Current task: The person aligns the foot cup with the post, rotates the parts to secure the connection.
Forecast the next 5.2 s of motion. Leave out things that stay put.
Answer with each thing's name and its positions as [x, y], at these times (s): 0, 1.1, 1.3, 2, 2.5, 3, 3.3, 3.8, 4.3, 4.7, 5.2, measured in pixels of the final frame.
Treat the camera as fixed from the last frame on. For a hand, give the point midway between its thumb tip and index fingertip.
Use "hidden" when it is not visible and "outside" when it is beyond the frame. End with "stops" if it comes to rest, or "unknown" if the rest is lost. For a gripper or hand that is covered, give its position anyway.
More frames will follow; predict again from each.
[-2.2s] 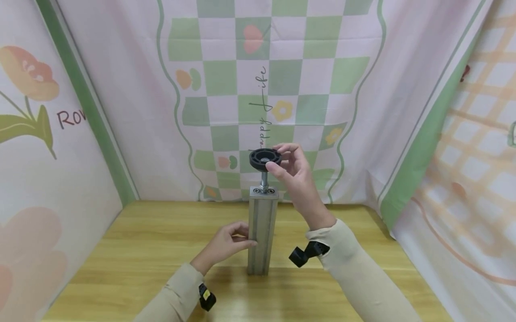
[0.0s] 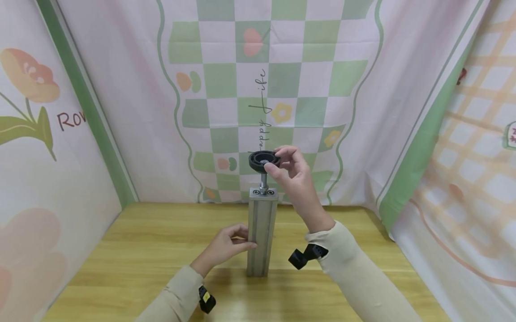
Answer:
right hand: [283, 162] [284, 151] [283, 153] [284, 162] [284, 153] [286, 151] [284, 152] [284, 157] [283, 164] [284, 154] [285, 152]

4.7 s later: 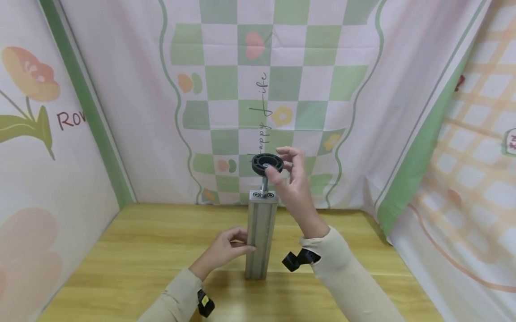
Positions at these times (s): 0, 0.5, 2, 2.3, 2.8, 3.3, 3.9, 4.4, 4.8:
right hand: [285, 157] [286, 155] [280, 157] [287, 149] [285, 155] [283, 161] [277, 164] [284, 153] [284, 156]

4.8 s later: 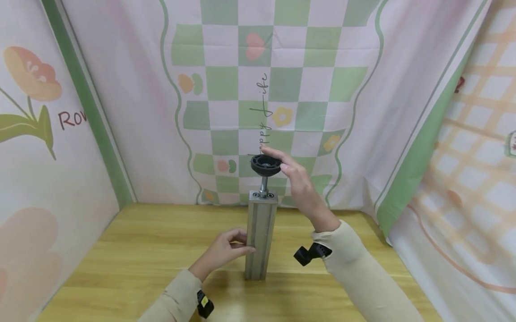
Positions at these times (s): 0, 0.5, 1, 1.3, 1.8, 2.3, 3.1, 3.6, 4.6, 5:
right hand: [284, 156] [282, 161] [280, 170] [277, 169] [284, 154] [284, 158] [283, 163] [282, 166] [282, 156] [282, 157]

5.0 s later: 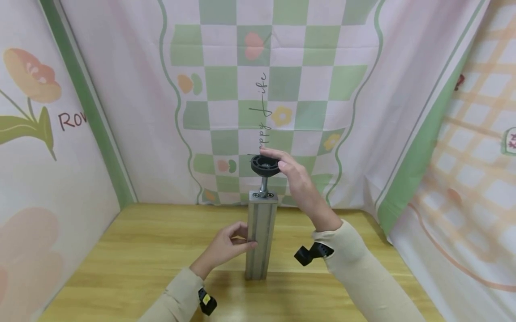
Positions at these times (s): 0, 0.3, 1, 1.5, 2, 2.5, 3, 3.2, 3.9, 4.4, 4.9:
right hand: [282, 157] [279, 159] [272, 164] [282, 155] [281, 158] [280, 165] [275, 167] [277, 164] [283, 157] [284, 162] [279, 170]

